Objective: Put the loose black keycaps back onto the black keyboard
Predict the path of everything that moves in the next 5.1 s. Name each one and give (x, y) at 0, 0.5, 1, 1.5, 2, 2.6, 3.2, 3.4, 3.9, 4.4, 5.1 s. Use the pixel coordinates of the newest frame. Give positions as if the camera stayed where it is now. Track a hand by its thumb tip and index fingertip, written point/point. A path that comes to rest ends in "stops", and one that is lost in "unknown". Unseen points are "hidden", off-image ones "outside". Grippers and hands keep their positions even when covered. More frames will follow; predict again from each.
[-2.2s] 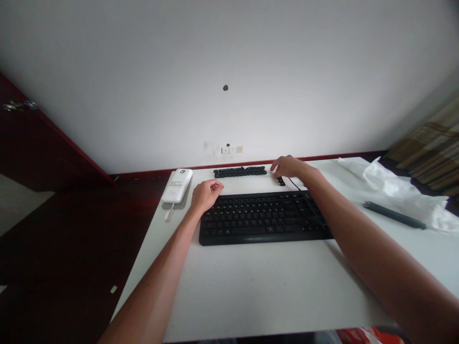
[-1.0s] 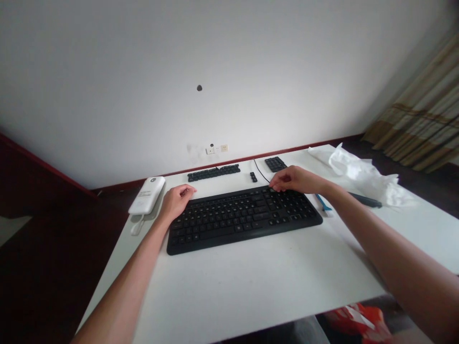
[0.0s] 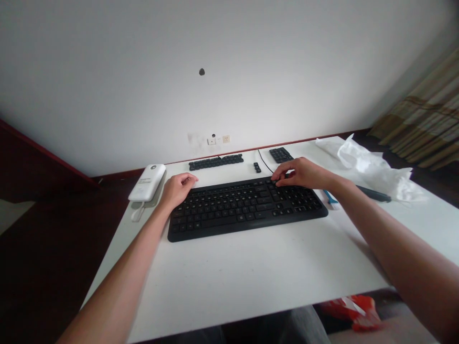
right hand: (277, 184)/(273, 181) (276, 179)/(273, 178) (277, 179)/(273, 180) (277, 178)/(274, 180) (277, 179)/(274, 180) (276, 180)/(275, 181) (277, 181)/(275, 183) (276, 181)/(274, 183) (277, 181)/(276, 184) (277, 174)/(269, 180) (272, 172)/(265, 174)

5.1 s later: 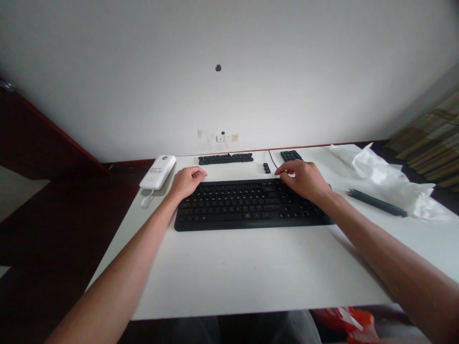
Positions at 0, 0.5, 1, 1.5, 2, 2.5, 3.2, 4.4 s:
small black keycap: (265, 165) (265, 165) (265, 165) (264, 163) (263, 161) (244, 161) (223, 178) (294, 173)
left hand: (204, 174)/(206, 177) (204, 174)/(206, 177) (203, 175)/(205, 177) (203, 174)/(205, 177) (203, 175)/(205, 178) (205, 170)/(209, 169) (226, 178)/(226, 179) (198, 168)/(198, 174)
right hand: (283, 174)/(275, 176) (273, 169)/(268, 168) (271, 157)/(268, 157) (261, 164)/(263, 159) (262, 165)/(260, 160) (247, 165)/(240, 157) (229, 181)/(216, 173) (292, 176)/(293, 171)

